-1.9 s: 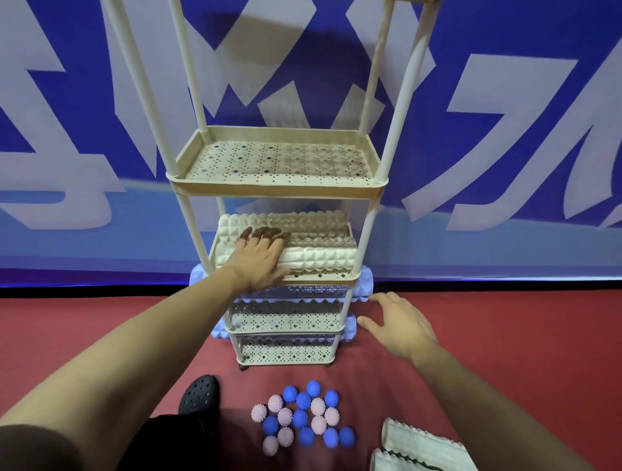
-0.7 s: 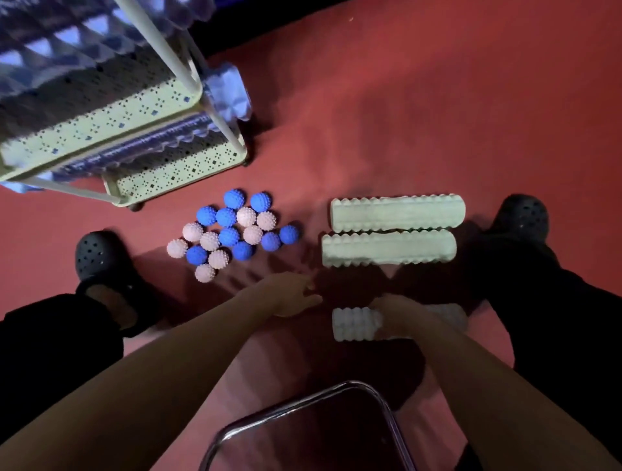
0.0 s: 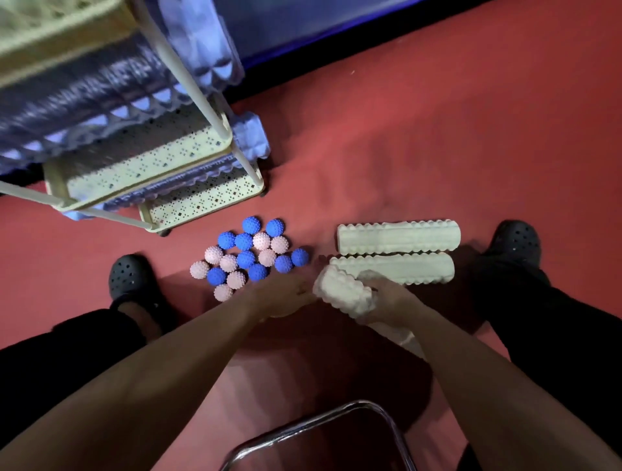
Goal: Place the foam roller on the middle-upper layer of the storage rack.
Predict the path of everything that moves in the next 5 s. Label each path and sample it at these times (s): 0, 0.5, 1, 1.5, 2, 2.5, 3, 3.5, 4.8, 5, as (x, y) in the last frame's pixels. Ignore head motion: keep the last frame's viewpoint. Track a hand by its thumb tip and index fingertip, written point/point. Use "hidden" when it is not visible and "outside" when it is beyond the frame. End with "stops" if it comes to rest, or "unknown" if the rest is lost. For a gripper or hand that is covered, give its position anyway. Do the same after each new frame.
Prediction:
white foam roller: (374, 311) (234, 276) hidden hidden outside outside outside outside outside outside
left hand: (312, 292)/(304, 297) (222, 278)/(206, 218) outside outside outside outside outside outside (305, 287)/(299, 281) (338, 286)/(330, 276)
right hand: (355, 324)/(356, 290) (257, 211)/(268, 203) outside outside outside/(45, 39) (34, 63)/(75, 59) (187, 118)/(214, 99) (253, 207)/(280, 186) (365, 271)/(372, 254) (376, 285)/(383, 260)

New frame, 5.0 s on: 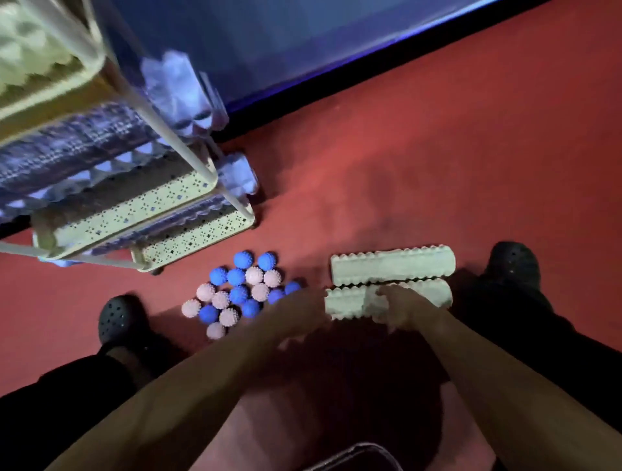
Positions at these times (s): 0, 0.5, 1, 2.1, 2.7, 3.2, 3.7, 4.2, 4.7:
white foam roller: (393, 265) (397, 252) (384, 253) hidden hidden hidden hidden hidden hidden
white foam roller: (388, 299) (388, 310) (389, 310) (433, 191) hidden hidden outside hidden hidden
left hand: (332, 323)/(325, 311) (375, 273)/(366, 247) (376, 274)/(359, 251) outside unknown
right hand: (371, 320)/(378, 292) (379, 330)/(373, 297) (379, 328)/(374, 299) (312, 366)/(330, 157) unknown

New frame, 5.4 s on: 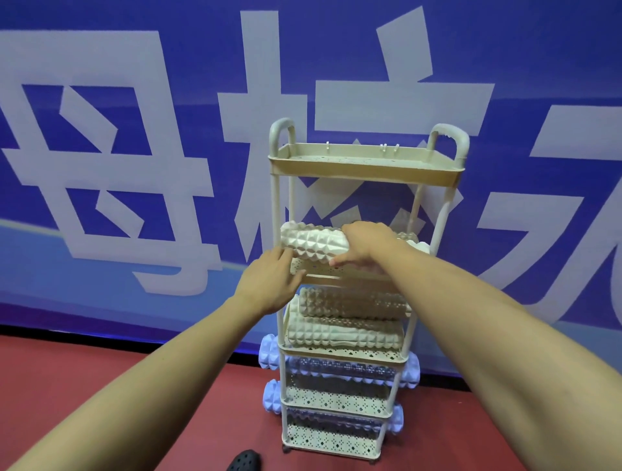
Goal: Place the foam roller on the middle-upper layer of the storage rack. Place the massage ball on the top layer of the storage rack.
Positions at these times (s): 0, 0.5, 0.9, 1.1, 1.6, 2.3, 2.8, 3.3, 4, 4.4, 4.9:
white foam roller: (354, 247) (350, 259) stops
left hand: (303, 268)/(294, 255) (308, 314)/(307, 311) (305, 348)/(299, 342) (312, 365)/(306, 360) outside outside outside outside outside outside outside/(314, 466)
right hand: (329, 264)/(349, 242) (346, 272)/(345, 243) (338, 258)/(340, 242) (350, 295)/(352, 284) outside outside outside outside outside outside outside

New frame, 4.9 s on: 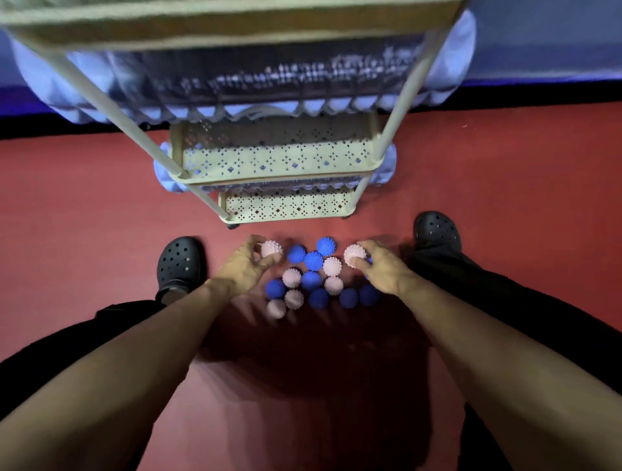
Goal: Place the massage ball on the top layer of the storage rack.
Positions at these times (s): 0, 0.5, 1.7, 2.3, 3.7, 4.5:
pink massage ball: (271, 251) (81, 57) hidden hidden hidden hidden
blue massage ball: (369, 259) (436, 168) hidden hidden hidden hidden
pink massage ball: (355, 255) (381, 53) hidden hidden hidden hidden
left hand: (279, 254)/(267, 241) (150, 77)/(135, 104) unknown
right hand: (352, 261)/(358, 244) (368, 71)/(380, 57) unknown

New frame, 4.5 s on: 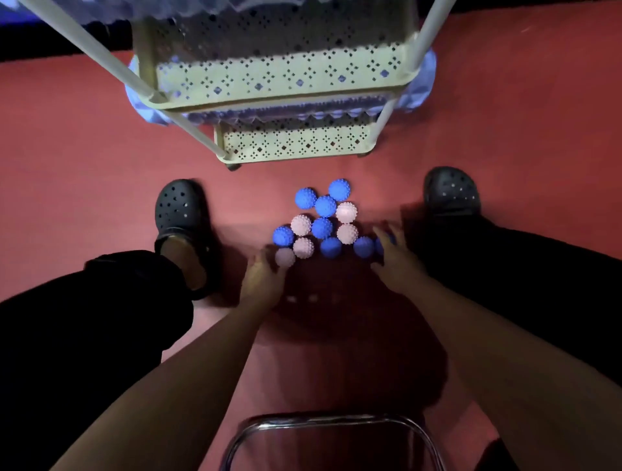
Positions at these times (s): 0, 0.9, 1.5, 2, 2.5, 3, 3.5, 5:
pink massage ball: (285, 257) (267, 263) (269, 263) (271, 262) hidden hidden hidden hidden
blue massage ball: (283, 236) (283, 236) (281, 240) (269, 230) hidden hidden hidden hidden
blue massage ball: (384, 244) (380, 257) (377, 265) (372, 275) hidden hidden hidden hidden
left hand: (291, 262)/(275, 256) (285, 264)/(268, 256) (291, 243)/(274, 233) (277, 220)/(282, 239) unknown
right hand: (372, 269)/(377, 230) (371, 266)/(378, 245) (361, 255)/(375, 248) (365, 221)/(352, 248) unknown

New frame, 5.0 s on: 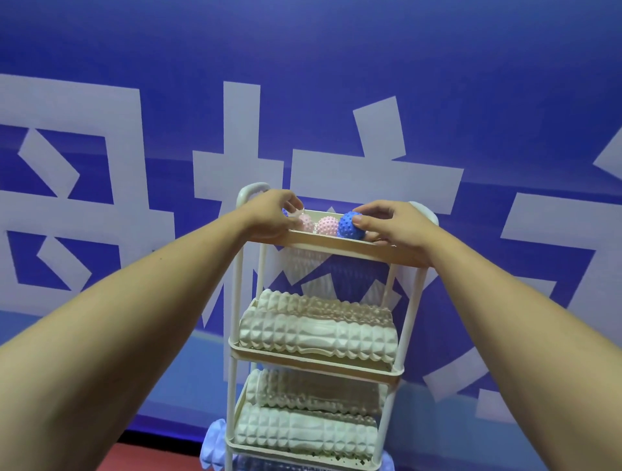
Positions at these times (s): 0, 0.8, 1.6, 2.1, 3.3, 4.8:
blue massage ball: (351, 225) (331, 227) stops
left hand: (302, 220)/(301, 204) (305, 210)/(305, 205) (311, 270)/(308, 255) outside outside outside
right hand: (355, 218)/(353, 214) (360, 231)/(351, 219) (339, 272)/(335, 255) outside outside outside

